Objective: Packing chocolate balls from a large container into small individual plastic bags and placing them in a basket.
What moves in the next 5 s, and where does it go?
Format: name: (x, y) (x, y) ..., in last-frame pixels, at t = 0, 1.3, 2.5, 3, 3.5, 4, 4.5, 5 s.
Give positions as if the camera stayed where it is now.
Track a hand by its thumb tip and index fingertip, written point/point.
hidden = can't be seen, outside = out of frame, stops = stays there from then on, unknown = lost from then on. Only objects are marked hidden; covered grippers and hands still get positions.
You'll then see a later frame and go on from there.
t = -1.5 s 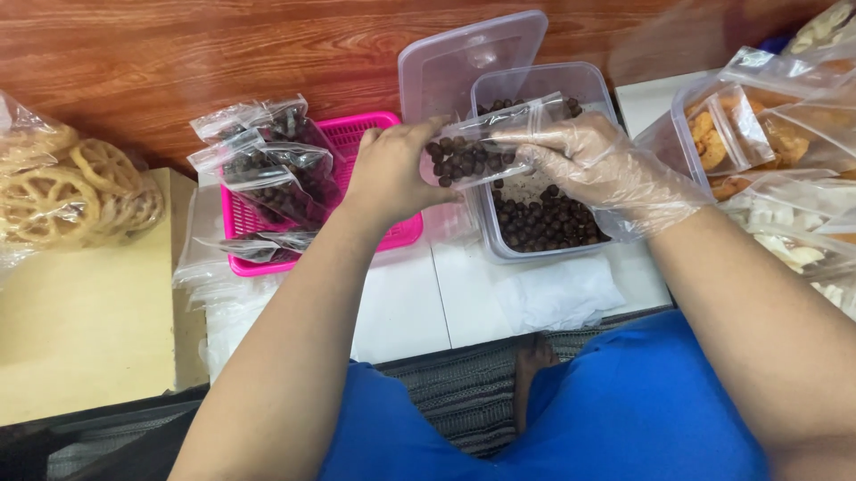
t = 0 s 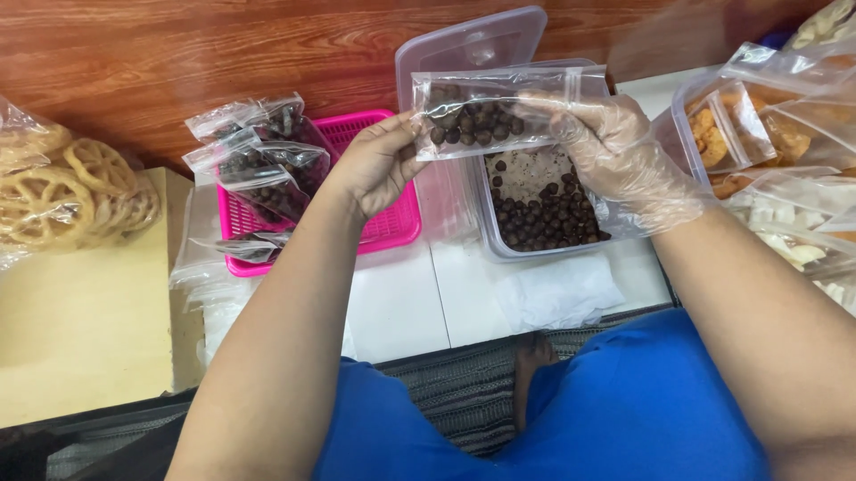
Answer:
small clear zip bag of chocolate balls: (506, 115) (487, 142) (476, 179) (482, 174) (483, 171) stops
handful of chocolate balls: hidden hidden hidden (530, 184) (545, 150) (533, 144) (545, 143) (522, 155)
left hand: (418, 128)/(429, 115) (438, 181)/(439, 116) (487, 209)/(493, 141) (505, 204)/(495, 135) (504, 204)/(489, 134) stops
right hand: (549, 119)/(523, 103) (519, 153)/(492, 137) (569, 219)/(537, 176) (527, 200)/(516, 188) (533, 160)/(525, 141) (520, 157)/(510, 128) (528, 159)/(525, 137) (515, 169)/(500, 133)

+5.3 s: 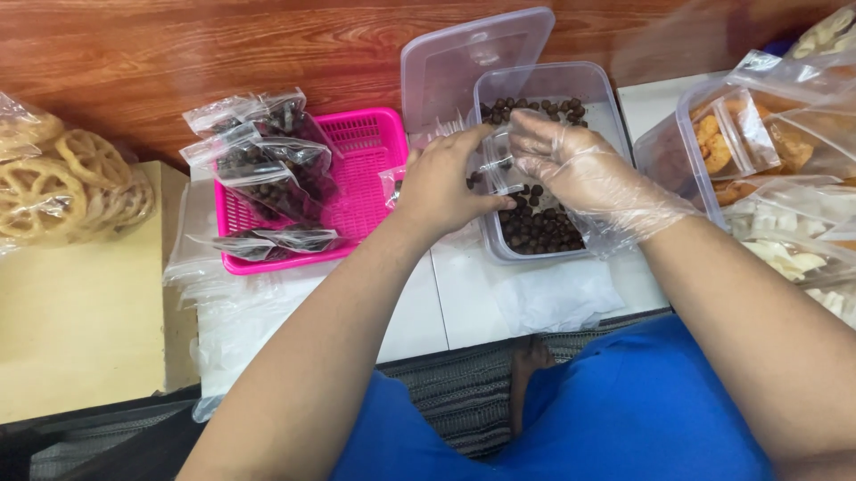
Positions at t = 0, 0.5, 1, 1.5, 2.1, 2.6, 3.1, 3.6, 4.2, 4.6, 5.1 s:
left hand: (513, 207)/(493, 130) (516, 198)/(490, 125) (516, 196)/(513, 120) (499, 199)/(510, 109) (467, 200)/(490, 117) (458, 221)/(472, 144) (458, 212)/(467, 158) (454, 210)/(467, 162) (494, 208)/(495, 136) (491, 212)/(488, 133) (499, 224)/(486, 139)
right hand: (516, 164)/(507, 117) (514, 151)/(518, 78) (485, 196)/(469, 180) (508, 151)/(476, 142) (506, 190)/(483, 155) (518, 198)/(514, 194) (510, 195)/(511, 193) (513, 190)/(521, 192) (494, 218)/(494, 196) (532, 213)/(513, 169) (520, 204)/(509, 194)

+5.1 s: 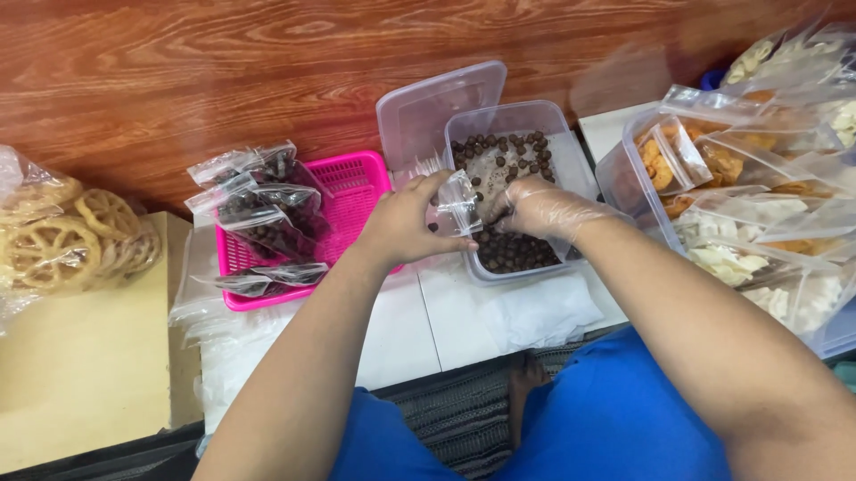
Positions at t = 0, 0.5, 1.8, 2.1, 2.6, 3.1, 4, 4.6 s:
small clear zip bag of chocolate balls: (452, 207) (449, 203) (464, 185) (458, 188) stops
handful of chocolate balls: hidden hidden hidden hidden (494, 211) (506, 187) (511, 183) (501, 188)
left hand: (470, 248)/(454, 174) (472, 230)/(453, 174) (486, 209)/(459, 161) (474, 217)/(453, 164) (477, 218)/(454, 161) (476, 219)/(460, 162) (479, 219)/(460, 160) (478, 218)/(459, 155)
right hand: (493, 229)/(483, 221) (506, 200)/(500, 193) (495, 150)/(480, 132) (498, 228)/(486, 204) (496, 228)/(488, 209) (495, 203)/(493, 188) (506, 197)/(494, 181) (493, 205)/(493, 187)

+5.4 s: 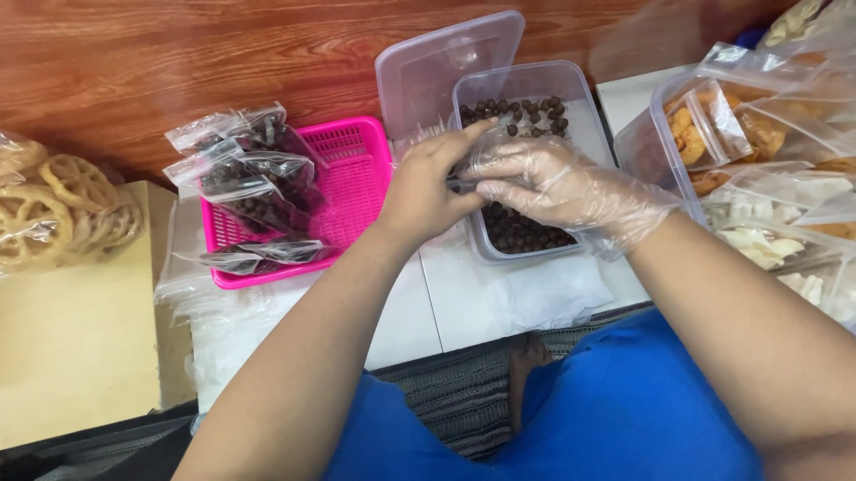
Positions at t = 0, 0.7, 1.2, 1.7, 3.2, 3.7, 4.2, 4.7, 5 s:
left hand: (493, 199)/(491, 125) (467, 191)/(470, 108) (467, 180)/(458, 119) (477, 190)/(453, 131) (480, 194)/(467, 140) (503, 198)/(469, 137) (500, 199)/(463, 137) (500, 199)/(474, 133) (503, 199)/(479, 136)
right hand: (478, 187)/(459, 179) (494, 167)/(471, 168) (517, 116)/(498, 108) (474, 199)/(477, 184) (496, 164)/(489, 128) (509, 213)/(503, 187) (513, 200)/(508, 183) (509, 141)/(508, 113) (495, 159)/(490, 138)

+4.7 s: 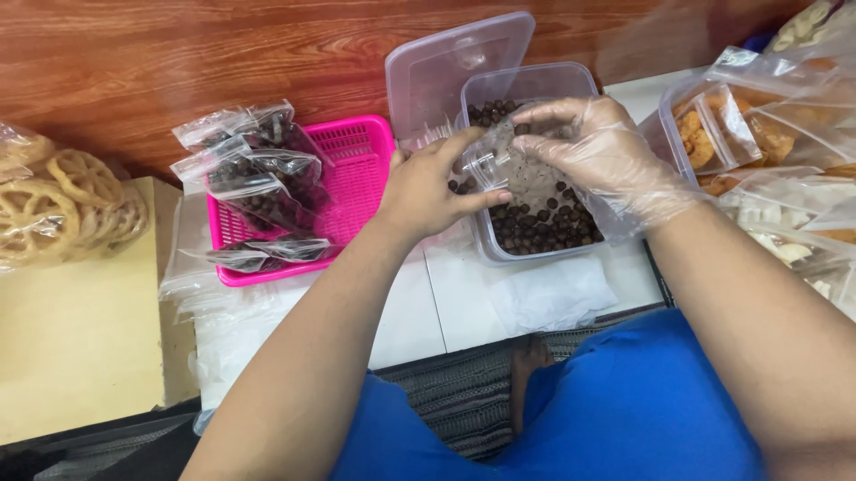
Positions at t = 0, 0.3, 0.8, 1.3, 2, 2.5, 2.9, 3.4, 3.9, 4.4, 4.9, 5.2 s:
handful of chocolate balls: hidden hidden hidden (515, 193) (519, 195) (525, 188) (532, 146) (507, 161) hidden hidden hidden hidden
right hand: (518, 142)/(517, 113) (503, 159)/(499, 138) (528, 143)/(521, 120) (519, 219)/(510, 200) (526, 227)/(518, 207) (540, 218)/(517, 188) (538, 160)/(526, 126) (503, 161)/(493, 131) (531, 145)/(531, 112) (482, 155)/(491, 99) (499, 172)/(482, 145) (507, 151)/(513, 115)

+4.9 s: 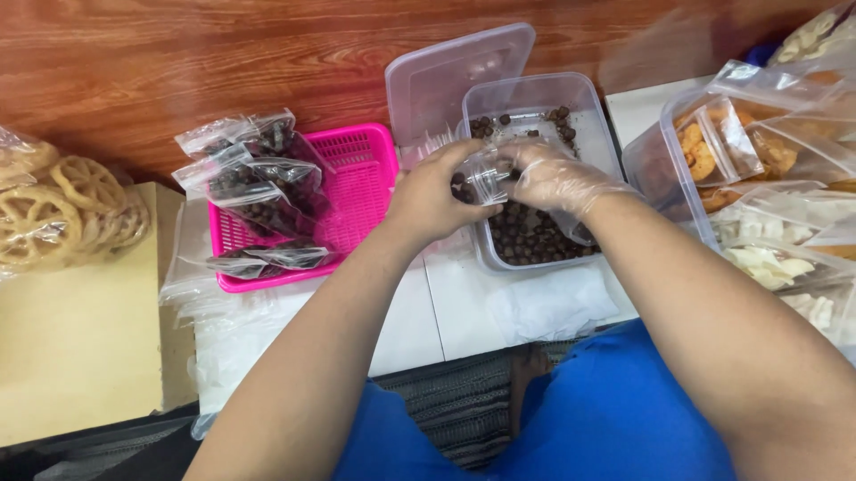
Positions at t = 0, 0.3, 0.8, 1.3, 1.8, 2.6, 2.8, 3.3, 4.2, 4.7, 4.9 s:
right hand: (500, 182)/(483, 155) (508, 160)/(515, 125) (487, 193)/(479, 172) (516, 151)/(532, 111) (500, 160)/(490, 131) (496, 183)/(472, 136) (475, 161)/(466, 152) (464, 133)/(475, 116) (518, 185)/(526, 153) (516, 203)/(505, 185) (522, 203)/(505, 187)

